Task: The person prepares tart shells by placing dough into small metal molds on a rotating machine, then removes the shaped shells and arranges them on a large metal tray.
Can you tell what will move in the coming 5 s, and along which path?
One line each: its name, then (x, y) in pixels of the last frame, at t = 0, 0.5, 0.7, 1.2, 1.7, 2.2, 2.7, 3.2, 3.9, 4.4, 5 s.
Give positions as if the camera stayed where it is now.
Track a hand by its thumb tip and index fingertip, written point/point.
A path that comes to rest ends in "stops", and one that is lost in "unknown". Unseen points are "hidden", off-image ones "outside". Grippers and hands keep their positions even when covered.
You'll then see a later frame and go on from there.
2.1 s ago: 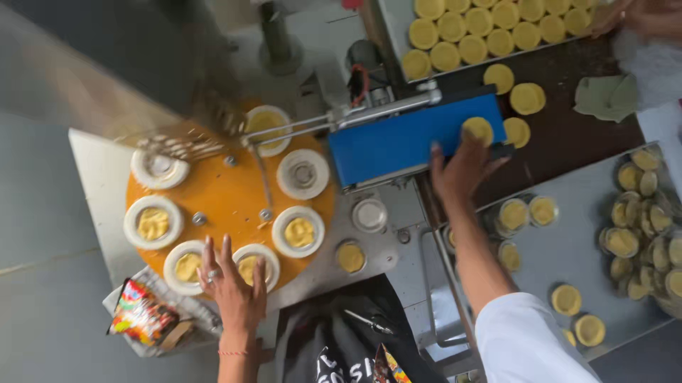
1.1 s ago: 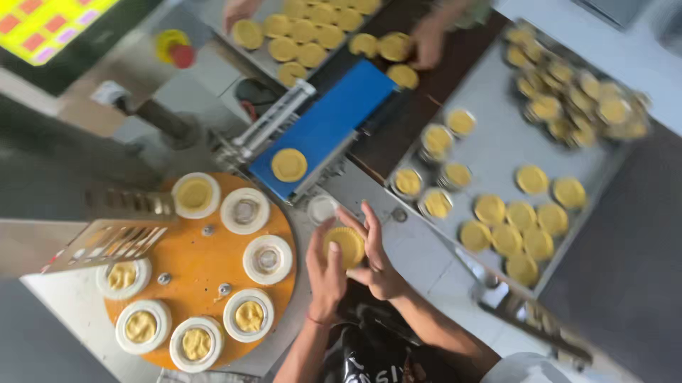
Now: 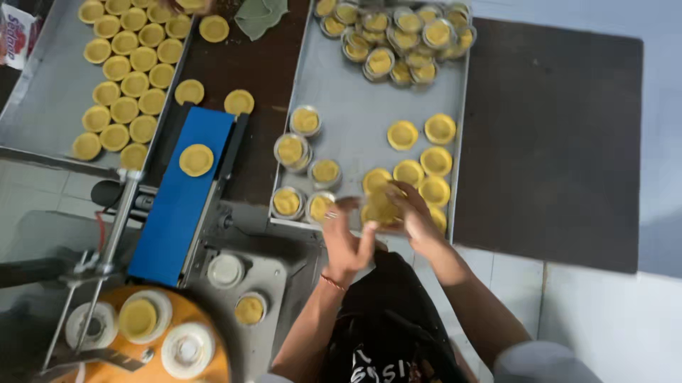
yellow tart shell: (384, 203) (365, 136) (364, 141) (383, 161) stops
yellow tart shell: (402, 134) (399, 138) (407, 150) (413, 153) stops
yellow tart shell: hidden hidden hidden hidden hidden hidden hidden hidden hidden (170, 195) (202, 235)
stack of metal molds with dough: (379, 64) (379, 64) (379, 64) (379, 64) (382, 61) (353, 114) (285, 312) outside (133, 339) hidden hidden
metal mold with dough: hidden hidden hidden hidden hidden hidden (254, 367) outside outside hidden hidden
left hand: (372, 220)/(361, 198) (406, 161)/(377, 137) (407, 165)/(380, 140) (409, 190)/(384, 166) (390, 197)/(366, 180) (349, 203)/(323, 191) (248, 351)/(241, 352) outside outside (197, 349)/(177, 352) (199, 314)/(171, 309)
right hand: (386, 189)/(388, 179) (403, 162)/(406, 126) (413, 178)/(414, 147) (415, 114)/(431, 88) (367, 105)/(394, 60) (357, 98)/(336, 102) (265, 294)/(263, 310) outside (135, 347)/(102, 341) (184, 229)/(185, 182) (224, 258)/(208, 186)

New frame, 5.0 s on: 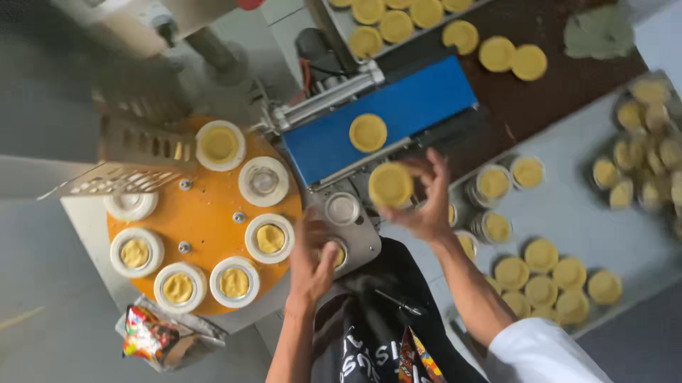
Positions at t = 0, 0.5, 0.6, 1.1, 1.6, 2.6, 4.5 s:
yellow tart shell: (391, 185) (456, 369) (477, 380) (533, 364) (664, 270) (642, 277) hidden
metal mold with dough: hidden hidden hidden (620, 180) (620, 180) (610, 178) (228, 267)
left hand: (336, 244)/(310, 209) outside/(488, 357) (479, 367)/(500, 355) (551, 341)/(560, 336) (612, 352)/(633, 312) (604, 195)/(629, 145) (258, 261)/(231, 263)
right hand: (381, 214)/(435, 153) outside/(534, 333) outside/(535, 337) (606, 378)/(570, 322) (653, 249)/(656, 241) (614, 238)/(638, 193) (620, 166)/(611, 157)

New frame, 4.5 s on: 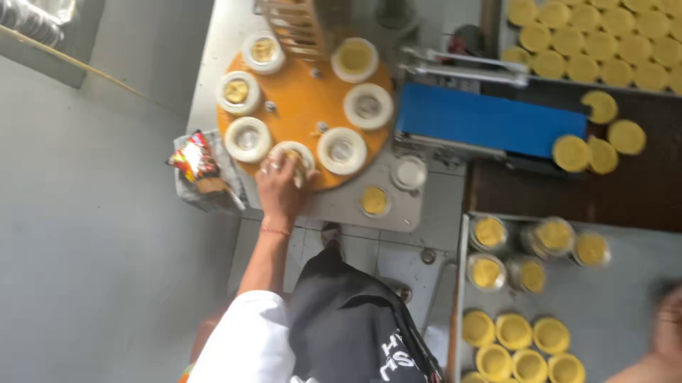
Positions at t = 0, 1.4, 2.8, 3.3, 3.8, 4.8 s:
yellow tart shell: hidden hidden hidden hidden (428, 163) (370, 272)
metal mold with dough: (290, 162) (228, 143) hidden hidden hidden hidden
left hand: (316, 173)/(298, 157) (242, 100)/(232, 79) (274, 115)/(289, 108) (408, 239)/(427, 232) (354, 163)/(353, 141) (335, 260)/(391, 251)
right hand: outside (275, 184)/(279, 158) unknown

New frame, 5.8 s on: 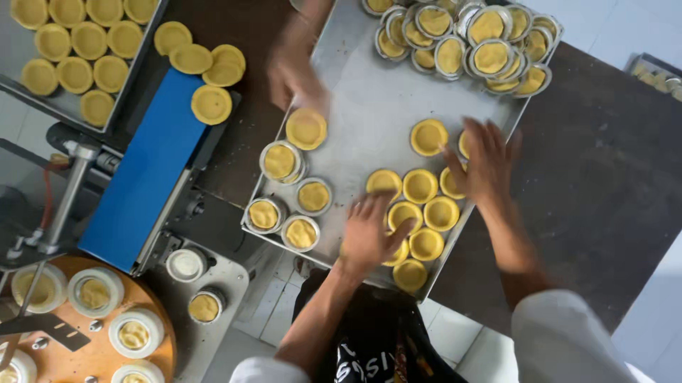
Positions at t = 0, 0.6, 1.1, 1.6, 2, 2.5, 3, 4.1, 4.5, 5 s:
yellow tart shell: (211, 104) (211, 104) (204, 101) (135, 207) (148, 282) (294, 271) (389, 195) (409, 157) stops
left hand: (417, 221)/(398, 191) (446, 218)/(430, 175) (281, 265)/(267, 254) (114, 268)/(106, 240) (111, 310)/(127, 260) (267, 290)/(287, 243) (356, 191)/(362, 160) (421, 202)/(418, 166) (422, 190)/(408, 169) (432, 180)/(405, 151)
right hand: (443, 154)/(462, 120) (440, 113)/(454, 90) (201, 127)/(204, 60) (153, 232)/(126, 153) (160, 292)/(195, 210) (346, 267)/(338, 215) (430, 197)/(407, 182) (432, 197)/(449, 162) (453, 200)/(476, 173) (435, 247)/(452, 210)

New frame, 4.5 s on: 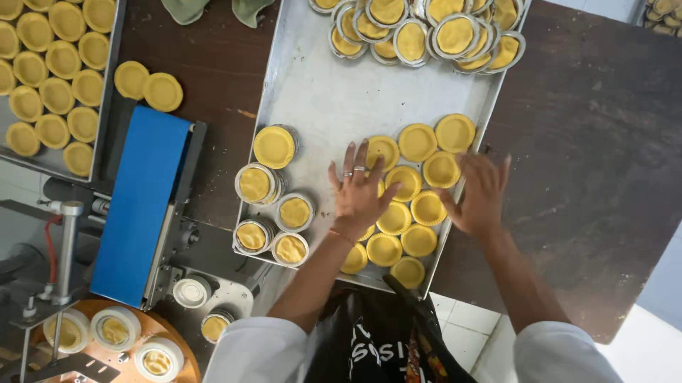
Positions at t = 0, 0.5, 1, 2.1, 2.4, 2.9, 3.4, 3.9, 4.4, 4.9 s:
left hand: (400, 184)/(383, 163) (410, 171)/(378, 144) (405, 236)/(392, 209) (377, 243)/(346, 214) (370, 283)/(343, 251) (370, 297)/(347, 266) (401, 286)/(383, 243) (403, 286)/(384, 242) (386, 240)/(391, 212) (386, 239)/(389, 224)
right hand: (434, 189)/(455, 157) (422, 240)/(435, 199) (422, 246)/(430, 211) (379, 198)/(380, 156) (369, 263)/(350, 227) (379, 265)/(368, 227) (413, 285)/(415, 238) (414, 282)/(417, 240) (407, 291)/(413, 253) (418, 256)/(434, 219)

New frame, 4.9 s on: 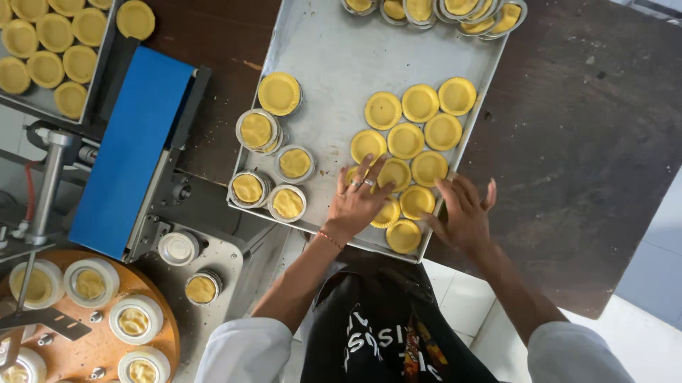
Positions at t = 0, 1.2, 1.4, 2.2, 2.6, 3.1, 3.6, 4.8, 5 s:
small stack of metal molds with dough: (359, 4) (359, 4) (359, 4) outside (309, 28) (309, 40) (313, 15) stops
left hand: (389, 202)/(392, 187) (372, 233)/(349, 204) (358, 235)/(334, 211) (301, 252)/(279, 242) (293, 246)/(272, 237) (284, 253)/(261, 248) (257, 265)/(237, 262) (189, 365)/(141, 331) (183, 367)/(133, 327)
right hand: (420, 217)/(437, 180) (367, 154)/(373, 112) (341, 134)/(332, 89) (341, 10)/outside (310, 76)/(302, 2) (327, 67)/(287, 35) outside (153, 315)/(168, 292) (149, 306)/(159, 300)

